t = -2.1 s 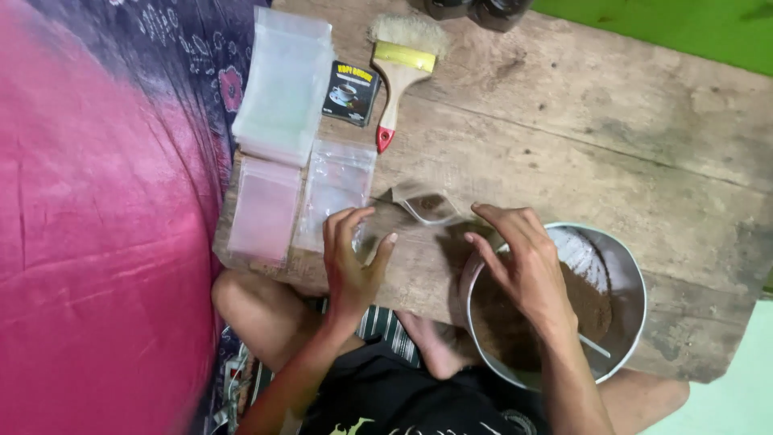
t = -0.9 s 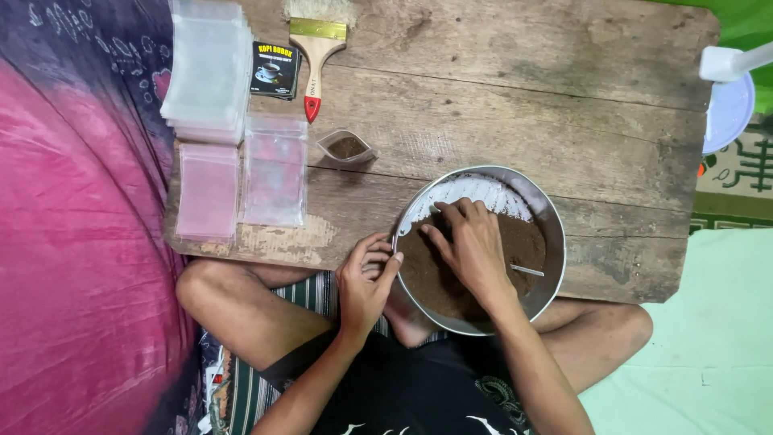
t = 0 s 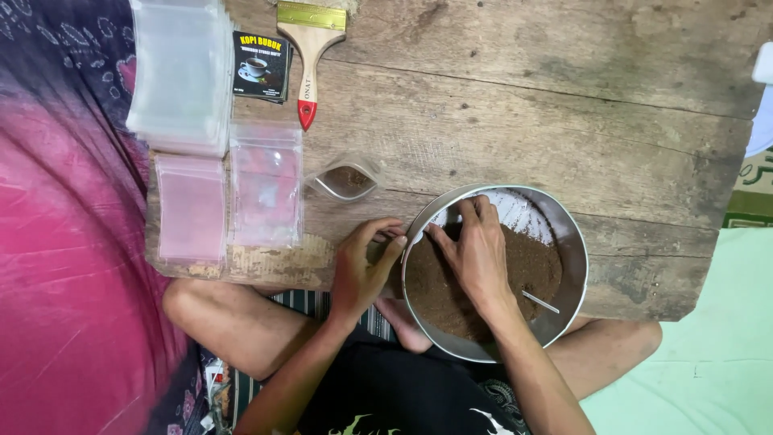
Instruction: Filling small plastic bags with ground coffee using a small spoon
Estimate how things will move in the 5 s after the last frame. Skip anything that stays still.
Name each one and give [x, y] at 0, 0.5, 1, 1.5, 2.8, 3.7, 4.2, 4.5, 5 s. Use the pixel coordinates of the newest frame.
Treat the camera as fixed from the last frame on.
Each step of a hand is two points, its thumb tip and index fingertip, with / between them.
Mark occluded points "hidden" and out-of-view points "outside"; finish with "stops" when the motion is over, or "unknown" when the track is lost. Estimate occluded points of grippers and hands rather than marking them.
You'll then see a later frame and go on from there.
small metal spoon: hidden hidden [462, 220] [464, 269] [454, 280] [464, 272] [469, 267] [470, 276] [476, 254]
small metal spoon: [540, 302] [540, 302] [540, 302] hidden [532, 298] [526, 280] [514, 295] [505, 301] [522, 291]
left hand: [405, 237]/[404, 223] [403, 237]/[402, 224] [401, 239]/[400, 225] [396, 244]/[393, 230] [454, 285]/[458, 280] [462, 267]/[462, 267] [467, 270]/[470, 263] [467, 279]/[474, 272] [473, 270]/[474, 261]
right hand: [429, 224]/[449, 218] [437, 228]/[453, 220] [454, 228]/[442, 229] [477, 276]/[474, 273] [526, 292]/[522, 284] [528, 268]/[527, 263] [505, 284]/[507, 272] [495, 292]/[496, 282] [516, 282]/[521, 272]

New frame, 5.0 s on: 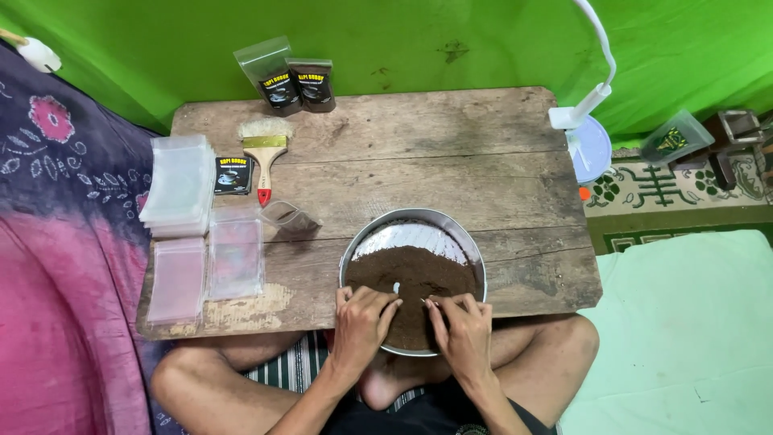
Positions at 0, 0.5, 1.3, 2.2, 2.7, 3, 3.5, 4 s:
small metal spoon: [396, 290] [403, 306] hidden [378, 291] [376, 292] [381, 285] [384, 293] [376, 302]
small metal spoon: [425, 301] [432, 295] [424, 302] [424, 303] [435, 294] [416, 302] [404, 308] [421, 303]
left hand: [397, 303]/[396, 296] [401, 306]/[401, 298] [383, 289]/[385, 283] [378, 292]/[376, 286] [380, 302]/[380, 297] [379, 291]/[381, 289] [384, 296]/[384, 295] [374, 303]/[376, 301]
right hand: [430, 306]/[432, 298] [439, 299]/[440, 289] [428, 308]/[427, 299] [428, 310]/[425, 302] [440, 301]/[442, 291] [419, 311]/[415, 307] [407, 317]/[403, 312] [426, 313]/[426, 300]

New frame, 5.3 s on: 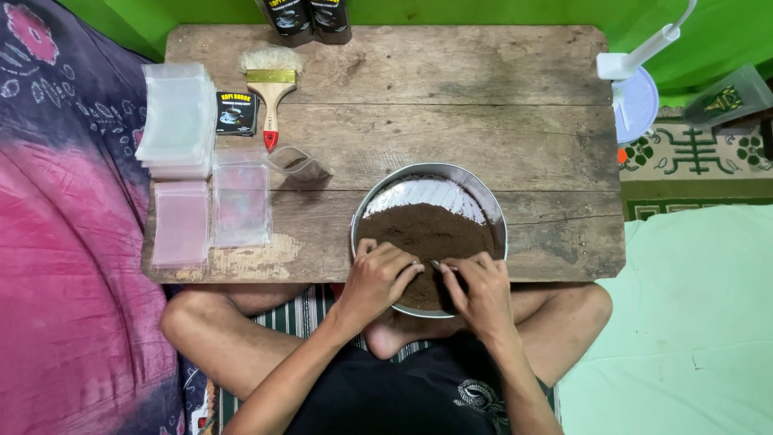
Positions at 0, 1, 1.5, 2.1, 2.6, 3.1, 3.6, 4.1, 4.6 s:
small metal spoon: [418, 266] [428, 260] [409, 240] [429, 229] stops
small metal spoon: [436, 265] [458, 264] [438, 262] [483, 234] [484, 238] [484, 238] [484, 239] [487, 243] [484, 234]
left hand: [418, 265]/[416, 265] [431, 259]/[428, 258] [406, 239]/[404, 238] [429, 232]/[428, 230] stops
right hand: [444, 270]/[444, 266] [461, 272]/[459, 268] [441, 272]/[437, 268] [486, 245]/[484, 239] [487, 252]/[485, 244] [488, 252]/[484, 243] [487, 254]/[483, 245] [493, 255]/[489, 246] [485, 250]/[483, 243]

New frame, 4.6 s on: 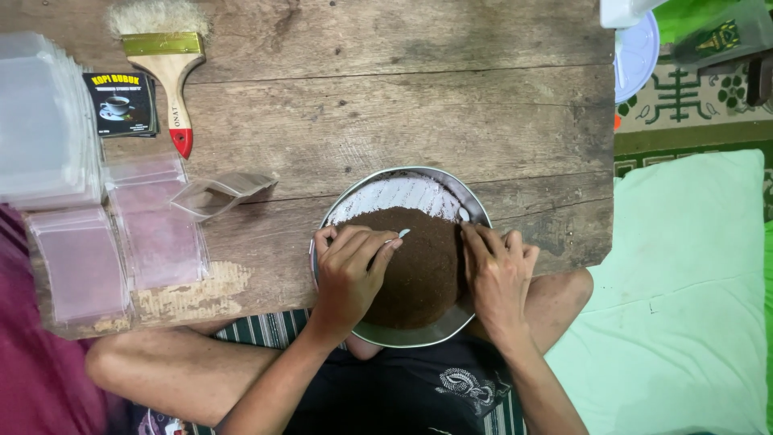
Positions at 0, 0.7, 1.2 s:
small metal spoon: [400, 236] [386, 239] [373, 238]
small metal spoon: [464, 217] [468, 253] [454, 236]
left hand: [400, 238]/[399, 238] [384, 243]/[383, 240] [364, 244]/[365, 241]
right hand: [465, 237]/[463, 228] [471, 263]/[471, 263] [460, 257]/[456, 241]

